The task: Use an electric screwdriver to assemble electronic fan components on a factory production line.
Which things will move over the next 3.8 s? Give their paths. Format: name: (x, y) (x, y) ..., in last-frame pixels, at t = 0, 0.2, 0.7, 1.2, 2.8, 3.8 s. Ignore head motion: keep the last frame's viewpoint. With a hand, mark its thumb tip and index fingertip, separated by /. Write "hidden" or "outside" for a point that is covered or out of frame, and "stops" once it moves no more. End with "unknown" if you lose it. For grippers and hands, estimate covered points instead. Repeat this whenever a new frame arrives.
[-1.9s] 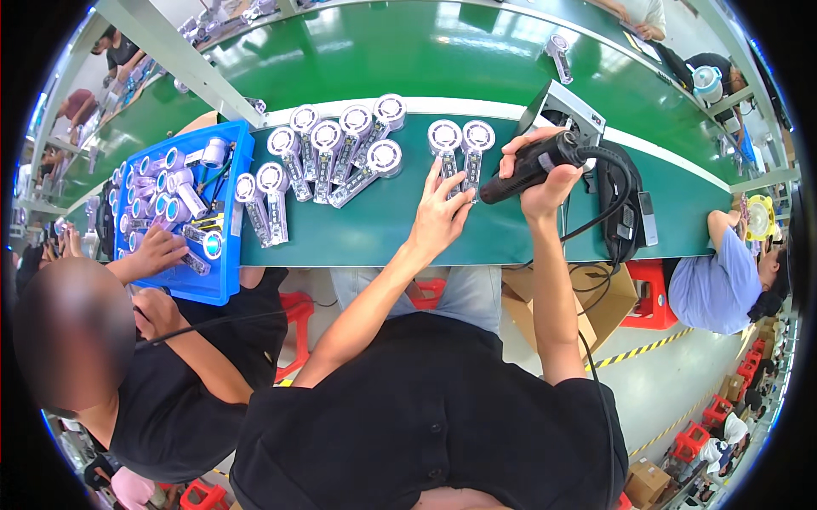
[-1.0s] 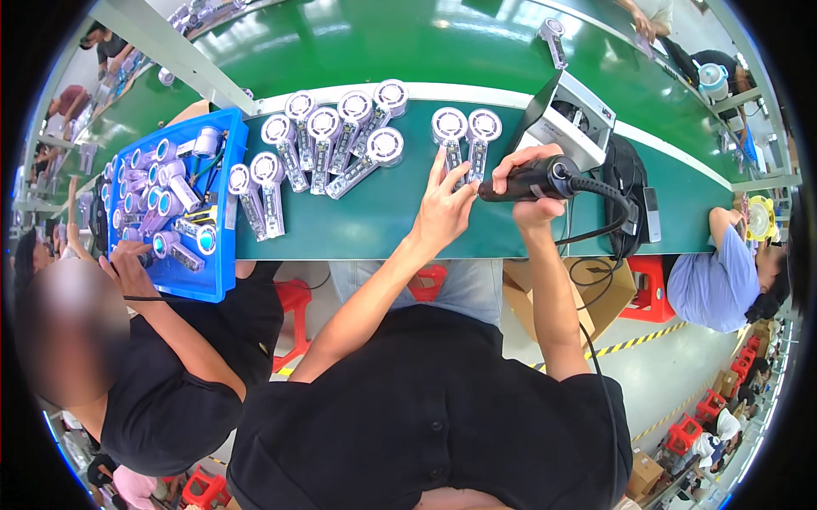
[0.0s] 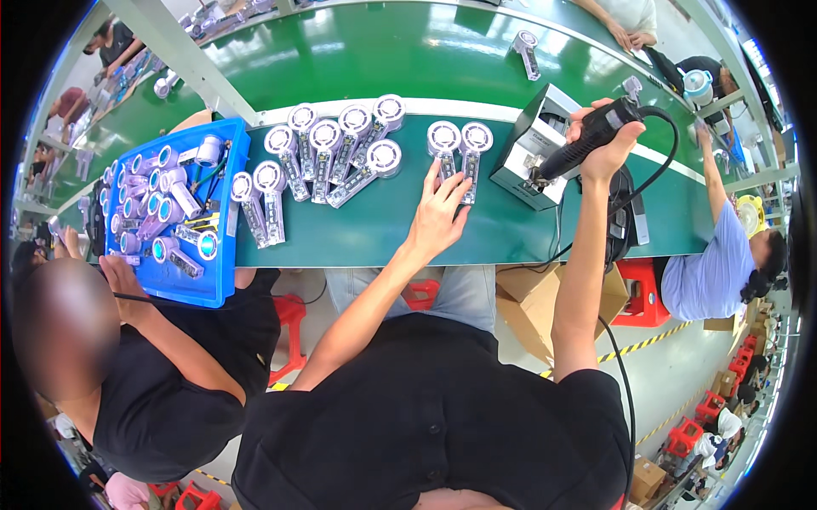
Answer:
black electric screwdriver: (587, 140) (564, 152) (502, 158) (500, 162) (587, 153) (572, 145)
right hand: (645, 128)/(593, 104) (629, 144)/(567, 117) (547, 164)/(494, 130) (540, 180)/(486, 139) (646, 161)/(592, 121) (624, 134)/(575, 113)

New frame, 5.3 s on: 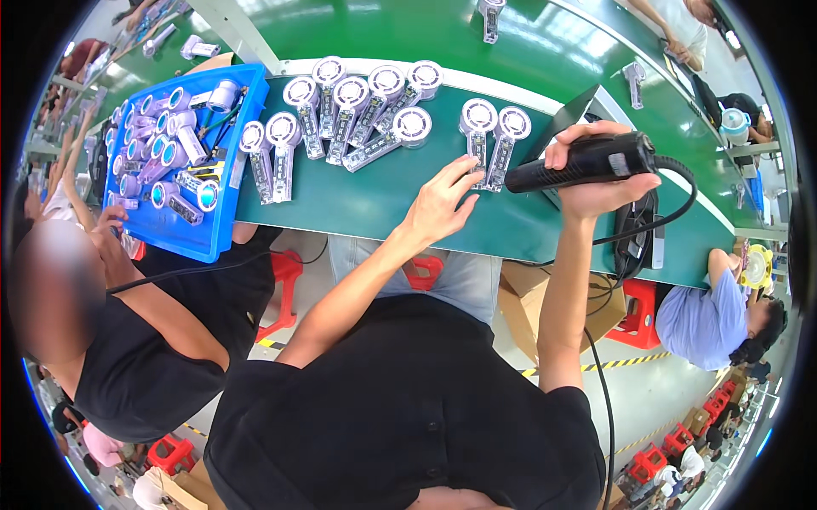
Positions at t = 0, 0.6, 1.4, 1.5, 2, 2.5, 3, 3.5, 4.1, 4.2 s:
black electric screwdriver: (583, 163) (674, 180) (629, 161) (604, 164) (558, 159) (550, 175) (641, 165) (634, 155) (556, 158) (555, 158)
right hand: (667, 194)/(590, 124) (717, 254)/(705, 175) (698, 173)/(639, 126) (683, 191)/(616, 130) (624, 183)/(557, 127) (603, 214)/(544, 146) (705, 190)/(649, 132) (700, 159)/(644, 120) (620, 176)/(551, 121) (613, 174)/(546, 122)

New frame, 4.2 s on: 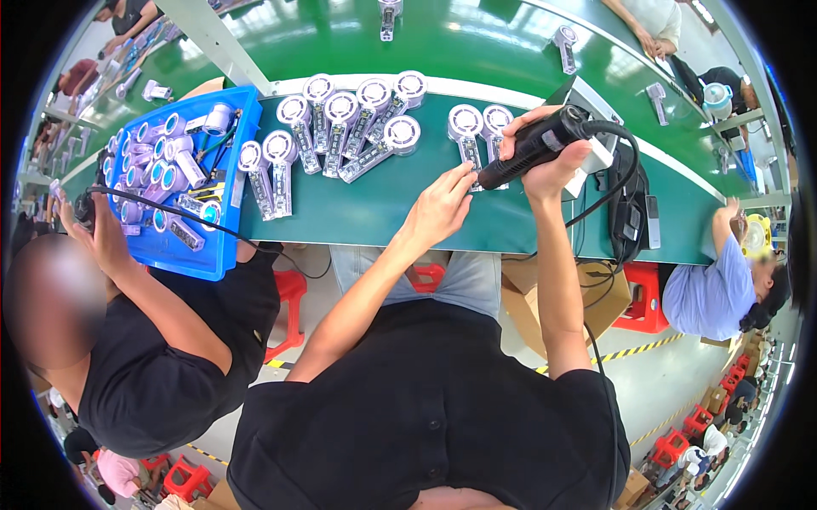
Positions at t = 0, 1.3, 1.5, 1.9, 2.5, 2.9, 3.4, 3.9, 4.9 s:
black electric screwdriver: (536, 147) (513, 174) (517, 172) (579, 191) (610, 236) (603, 229) (597, 216) (599, 220) (576, 206)
lilac handheld fan: (466, 138) (455, 139) (458, 140) (461, 139) (467, 21) (453, 16) stops
lilac handheld fan: (497, 131) (497, 131) (497, 131) (495, 139) (485, 19) stops
lilac handheld fan: (388, 15) (388, 15) (388, 15) (388, 15) (388, 15) (335, 10) (478, 20) (530, 39) (570, 44)
lilac handheld fan: (566, 47) (566, 47) (566, 47) (566, 47) (566, 47) (566, 47) (580, 5) (599, 44) (628, 67)
lilac handheld fan: (657, 101) (657, 101) (657, 101) (657, 101) (657, 101) (657, 101) (657, 101) (657, 101) (638, 76)
left hand: (468, 198)/(473, 176) (471, 193)/(478, 174) (472, 194)/(479, 174) (502, 186)/(483, 146) (435, 18)/(407, 7) (338, 24)/(334, 7) (518, 48)/(488, 34) (556, 55)/(540, 49) (596, 81)/(571, 63)
right hand: (591, 153)/(524, 115) (559, 199)/(507, 147) (568, 197)/(507, 148) (640, 221)/(589, 161) (650, 260)/(620, 215) (632, 262)/(602, 210) (594, 234)/(606, 207) (584, 236)/(597, 208) (565, 216)/(578, 195)

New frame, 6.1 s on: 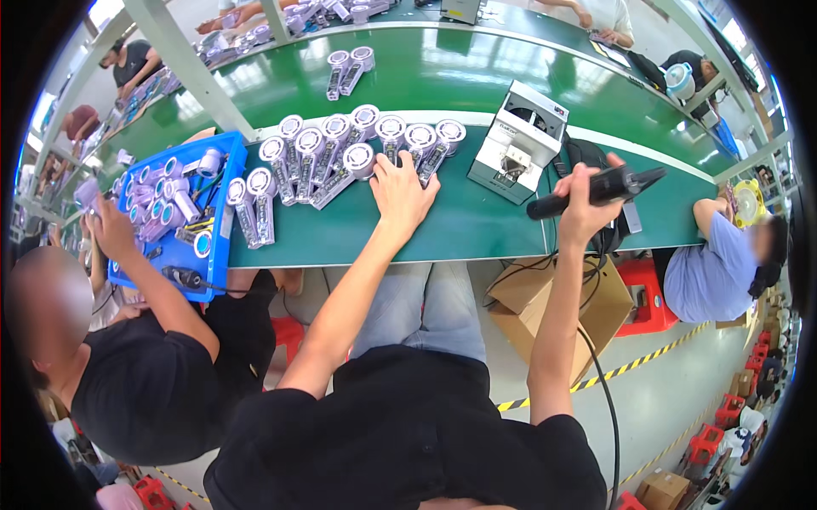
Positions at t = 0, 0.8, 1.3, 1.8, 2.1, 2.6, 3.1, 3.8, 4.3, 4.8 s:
black electric screwdriver: (587, 191) (550, 120) (565, 118) (556, 125) (570, 122) (557, 124) (516, 126) (507, 129) (499, 131) (506, 130)
lilac handheld fan: (417, 145) (425, 164) (424, 171) (424, 173) (426, 183) stops
lilac handheld fan: (442, 147) (442, 151) (445, 158) (448, 161) (448, 171) (448, 171) (448, 171) (448, 171) (448, 171) (455, 175)
left hand: (433, 180)/(405, 160) (445, 210)/(446, 181) (450, 220)/(455, 193) (454, 227)/(458, 196) (473, 279)/(479, 264) (469, 306)/(474, 301) (422, 271)/(423, 269) (403, 222)/(398, 217) (526, 106)/(534, 96) (449, 232)/(451, 205)
right hand: (578, 164)/(610, 152) (535, 85)/(585, 64) (549, 87)/(607, 63) (547, 90)/(602, 69) (561, 92)/(616, 73) (554, 89)/(593, 72) (502, 105)/(566, 76) (481, 117)/(544, 82) (460, 132)/(516, 86) (471, 129)/(525, 86)

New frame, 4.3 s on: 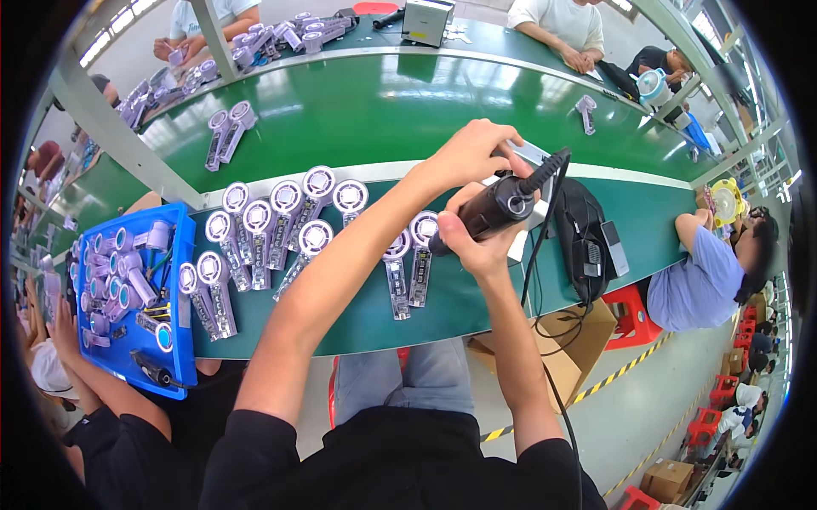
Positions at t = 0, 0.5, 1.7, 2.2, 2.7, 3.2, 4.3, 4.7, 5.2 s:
black electric screwdriver: (485, 213) (493, 208) (533, 256) (631, 225) (555, 195) (488, 212) (575, 206) (560, 197) (465, 209)
lilac handheld fan: (397, 269) (399, 252) (401, 245) (405, 247) stops
left hand: (510, 160)/(519, 146) (425, 308)/(426, 280) (414, 307)/(430, 273) (410, 308)/(436, 276) (408, 309)/(435, 276) (413, 310)/(435, 275) (418, 306)/(433, 275) (422, 305)/(421, 275) (426, 307)/(422, 274)
right hand: (436, 215)/(508, 153) (450, 209)/(515, 146) (536, 235)/(596, 217) (630, 179)/(700, 192) (548, 159)/(603, 125) (469, 187)/(546, 134) (556, 166)/(629, 138) (553, 160)/(612, 131) (447, 184)/(527, 125)

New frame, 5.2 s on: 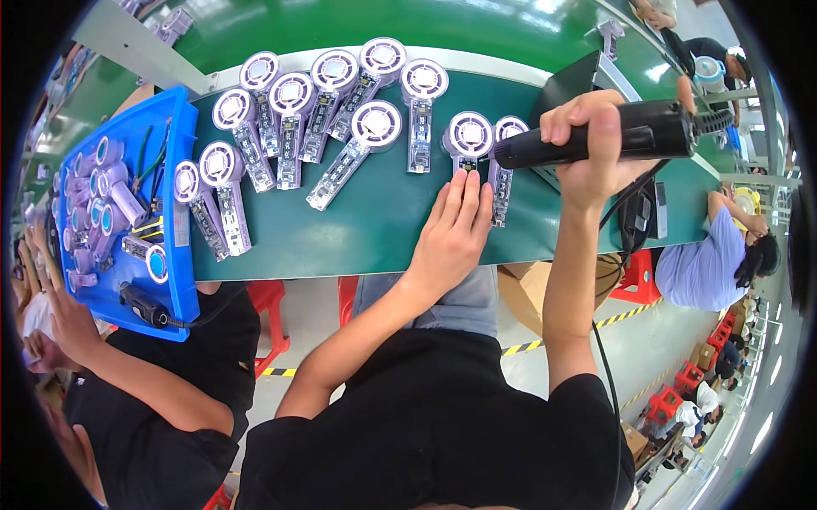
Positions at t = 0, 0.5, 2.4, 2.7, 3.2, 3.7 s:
black electric screwdriver: (596, 135) (580, 131) (669, 154) (641, 148) (557, 126) (545, 124)
right hand: (602, 104)/(673, 77) (567, 99)/(655, 67) (680, 117)/(731, 121) (664, 112)/(695, 96) (519, 92)/(608, 43) (478, 102)/(561, 52)

